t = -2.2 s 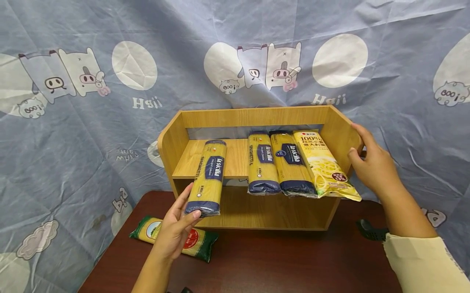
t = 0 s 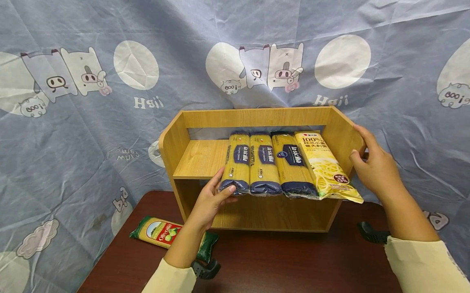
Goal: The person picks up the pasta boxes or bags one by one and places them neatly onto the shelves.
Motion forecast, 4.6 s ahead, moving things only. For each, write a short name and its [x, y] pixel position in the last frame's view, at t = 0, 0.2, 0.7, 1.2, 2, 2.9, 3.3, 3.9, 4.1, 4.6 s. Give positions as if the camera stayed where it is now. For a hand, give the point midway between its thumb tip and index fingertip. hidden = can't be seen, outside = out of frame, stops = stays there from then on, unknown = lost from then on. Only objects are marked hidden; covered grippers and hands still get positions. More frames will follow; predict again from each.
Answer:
green and red Olivoila spaghetti bag: [174, 238] [174, 238] [174, 238] [174, 238] [174, 238] [175, 236] [172, 236] [161, 240] stops
left hand: [234, 176] [234, 177] [229, 181] [220, 192] [207, 222] [201, 248] [195, 251] [178, 246] [168, 247] [172, 244]

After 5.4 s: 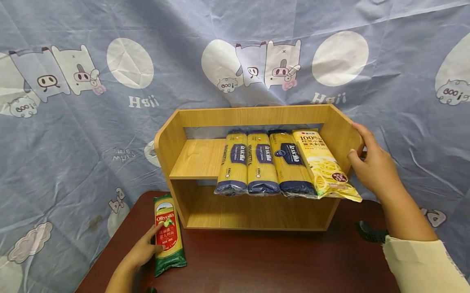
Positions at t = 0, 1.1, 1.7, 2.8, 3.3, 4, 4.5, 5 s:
green and red Olivoila spaghetti bag: [168, 230] [166, 229] [164, 230] [166, 230] [165, 230] [162, 227] [161, 223] [159, 218]
left hand: [169, 235] [171, 248] [170, 249] [171, 241] [172, 239] [167, 238] [167, 236] [166, 233]

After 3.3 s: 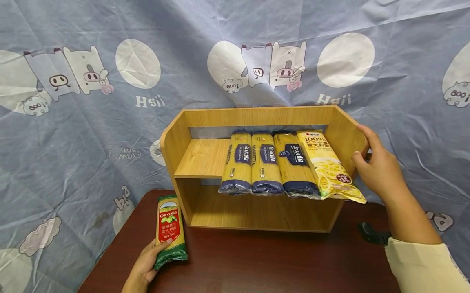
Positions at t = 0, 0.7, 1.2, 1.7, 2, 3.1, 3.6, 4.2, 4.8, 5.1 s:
green and red Olivoila spaghetti bag: [170, 228] [167, 225] [166, 221] [163, 216] [163, 214] [148, 205] [142, 202] [143, 201] [167, 202] [175, 201]
left hand: [176, 237] [171, 236] [171, 234] [170, 231] [169, 230] [161, 224] [156, 221] [160, 219] [178, 219] [184, 218]

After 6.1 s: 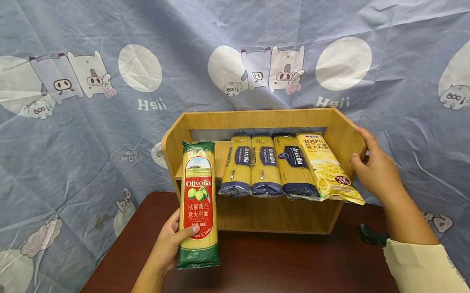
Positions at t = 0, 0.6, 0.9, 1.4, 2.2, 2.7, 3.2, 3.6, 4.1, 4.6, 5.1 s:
green and red Olivoila spaghetti bag: [198, 200] [201, 198] [202, 195] [203, 189] [205, 178] [206, 176] [206, 177] [206, 177] [206, 177] [206, 175] [209, 168]
left hand: [202, 216] [205, 211] [205, 205] [204, 199] [203, 184] [205, 183] [200, 190] [196, 199] [194, 199] [196, 194] [200, 184]

